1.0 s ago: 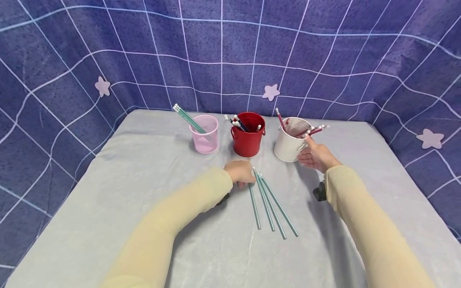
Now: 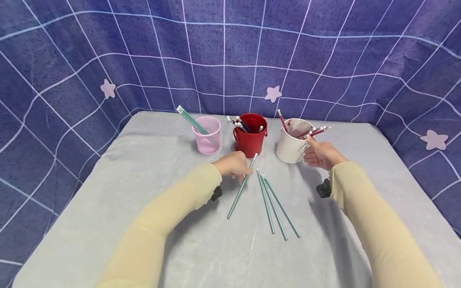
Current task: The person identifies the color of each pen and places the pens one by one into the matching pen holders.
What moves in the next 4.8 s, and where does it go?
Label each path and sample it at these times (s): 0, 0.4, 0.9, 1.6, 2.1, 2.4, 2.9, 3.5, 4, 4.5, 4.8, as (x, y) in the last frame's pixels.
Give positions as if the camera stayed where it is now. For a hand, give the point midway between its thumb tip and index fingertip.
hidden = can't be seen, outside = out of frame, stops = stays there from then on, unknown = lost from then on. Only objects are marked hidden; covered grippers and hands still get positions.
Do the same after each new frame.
teal pencil with white eraser: (243, 186) (241, 145) (228, 117) (192, 93) (188, 108) (192, 112) (197, 123) stops
left hand: (241, 173) (234, 140) (218, 111) (184, 88) (180, 102) (183, 108) (188, 120) (185, 129) (190, 133) (210, 155) (239, 173)

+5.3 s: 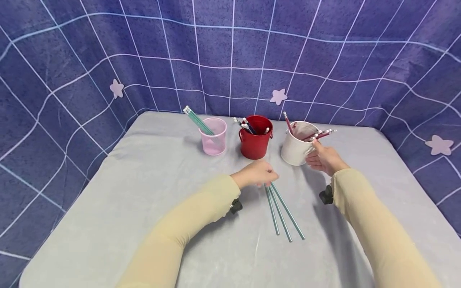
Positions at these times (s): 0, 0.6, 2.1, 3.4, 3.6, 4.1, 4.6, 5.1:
teal pencil with white eraser: (270, 203) (271, 203) (245, 151) (186, 98) (187, 104) (196, 122) (202, 126) (202, 126)
left hand: (268, 179) (261, 191) (244, 144) (178, 95) (179, 103) (190, 119) (193, 128) (196, 132)

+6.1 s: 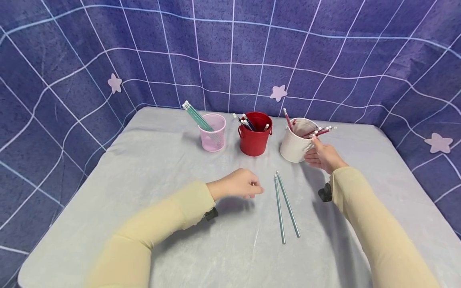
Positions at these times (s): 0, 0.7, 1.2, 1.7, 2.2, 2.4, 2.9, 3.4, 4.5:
teal pencil with white eraser: (279, 209) (279, 209) (279, 209) (279, 209) (269, 198) (269, 189) (260, 137) (226, 93) (205, 120)
left hand: (254, 191) (264, 195) (268, 197) (271, 202) (269, 193) (267, 184) (256, 134) (219, 97) (199, 123)

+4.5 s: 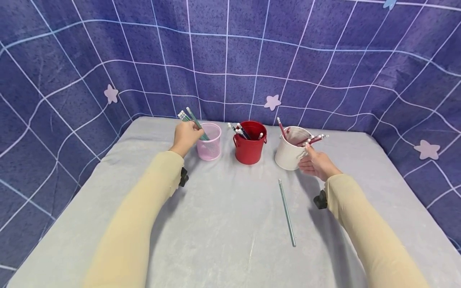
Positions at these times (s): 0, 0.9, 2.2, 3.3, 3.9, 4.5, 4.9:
left hand: (195, 132) (200, 132) (252, 182) (270, 209) (277, 213) (279, 215) (281, 210)

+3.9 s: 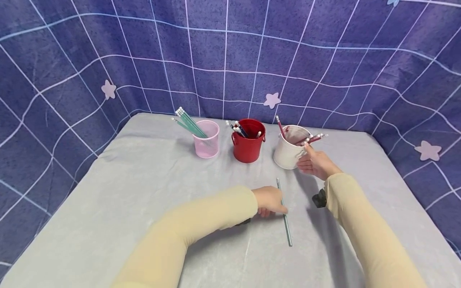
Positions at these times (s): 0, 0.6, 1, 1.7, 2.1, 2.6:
teal pencil with white eraser: (285, 212) (285, 212) (285, 212) (276, 197) (270, 165) (213, 121)
left hand: (274, 213) (277, 215) (279, 210) (271, 198) (262, 167) (212, 129)

